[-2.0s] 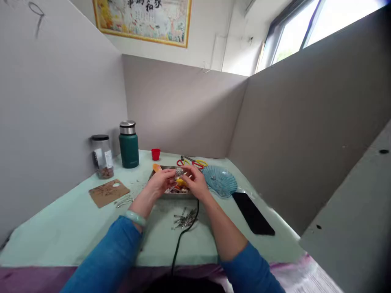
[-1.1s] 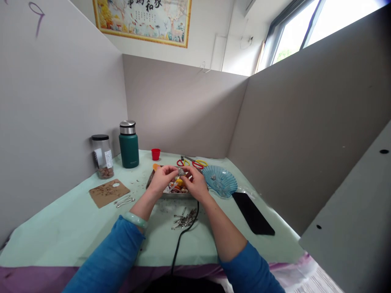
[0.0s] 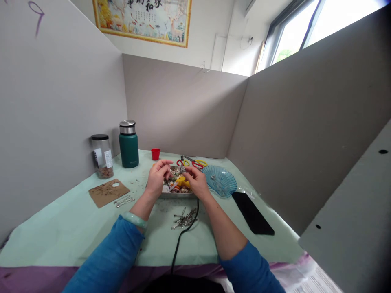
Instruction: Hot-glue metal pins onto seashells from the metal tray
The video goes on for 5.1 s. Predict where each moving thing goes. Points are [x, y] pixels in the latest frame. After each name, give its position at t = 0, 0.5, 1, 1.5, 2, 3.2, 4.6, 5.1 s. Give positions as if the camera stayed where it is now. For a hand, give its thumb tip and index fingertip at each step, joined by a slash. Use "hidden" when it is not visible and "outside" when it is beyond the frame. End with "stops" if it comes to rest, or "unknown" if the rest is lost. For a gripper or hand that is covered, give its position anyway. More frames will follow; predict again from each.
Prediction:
small grey seashell with pin: [182, 170] [214, 175] [214, 179] [214, 175] [210, 174] hidden [212, 174] [212, 174]
left hand: [171, 166]/[172, 163] [171, 167]/[172, 164] [171, 168]/[173, 165] [168, 167]/[168, 163] [149, 165]/[150, 164] [162, 173]/[163, 172] [169, 181]/[164, 180] [171, 178]/[170, 179]
right hand: [184, 173]/[182, 169] [216, 175]/[215, 175] [214, 179]/[216, 180] [215, 178]/[213, 179] [211, 173]/[210, 174] [201, 174]/[199, 176] [174, 181]/[174, 183] [176, 180]/[172, 172]

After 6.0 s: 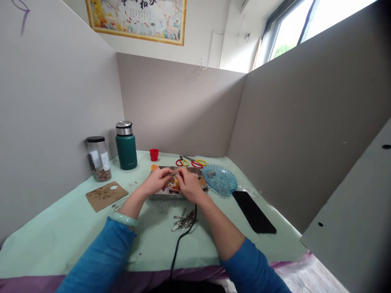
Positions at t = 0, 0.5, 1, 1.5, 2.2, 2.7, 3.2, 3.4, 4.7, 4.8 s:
left hand: [173, 176]/[175, 178] [178, 177]/[179, 179] [173, 177]/[170, 178] [174, 175]/[173, 176] [169, 168]/[168, 170] [175, 173]/[173, 176] [177, 171]/[174, 176] [179, 171]/[179, 175] [174, 172]/[179, 171] [176, 173]/[179, 171]
right hand: [177, 176]/[175, 173] [179, 174]/[177, 175] [182, 214]/[180, 215] [178, 174]/[177, 173] [182, 169]/[180, 166] [175, 172]/[176, 173] [179, 170]/[177, 171] [179, 171]/[178, 171] [186, 166]/[183, 168] [180, 172]/[178, 173]

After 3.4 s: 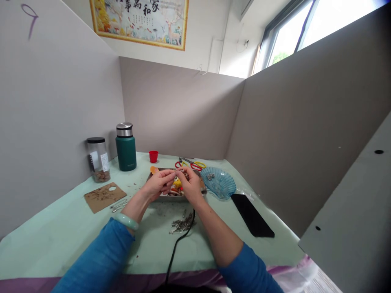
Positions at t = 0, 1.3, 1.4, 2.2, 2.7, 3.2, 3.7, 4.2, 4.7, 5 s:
metal pin: [177, 170] [180, 170] [178, 171] [168, 168] [172, 170] [174, 170] [174, 169] [173, 169] [173, 170] [168, 169]
small pale seashell: hidden hidden hidden [167, 176] [175, 174] [178, 172] [179, 171] [176, 171] [174, 174] [177, 173]
left hand: [178, 173]/[178, 177] [174, 174]/[178, 173] [175, 175]/[178, 173] [169, 169]/[167, 168] [170, 170]/[169, 169] [173, 173]/[172, 171] [173, 171]/[172, 169] [173, 170]/[171, 169] [174, 172]/[171, 169] [169, 172]/[166, 171]
right hand: [178, 173]/[177, 173] [185, 168]/[182, 170] [179, 174]/[177, 175] [169, 182]/[167, 183] [179, 173]/[174, 172] [183, 171]/[181, 165] [183, 168]/[181, 166] [177, 173]/[177, 171] [174, 176]/[174, 176] [178, 175]/[178, 175]

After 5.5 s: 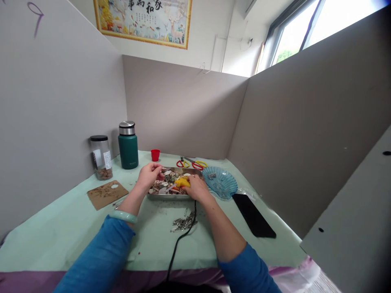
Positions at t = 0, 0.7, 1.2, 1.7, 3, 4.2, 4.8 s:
yellow hot glue gun: [183, 182] [197, 163] [194, 161] [194, 161] [183, 168] stops
metal pin: [163, 168] [174, 169] [179, 171] [179, 172] [163, 161] stops
left hand: [163, 167]/[162, 168] [176, 168]/[173, 169] [180, 172]/[179, 172] [182, 174]/[179, 173] [163, 162]/[162, 160] stops
right hand: [183, 188]/[188, 182] [188, 168]/[190, 167] [184, 172]/[187, 167] [184, 172]/[186, 167] [178, 177]/[175, 179] stops

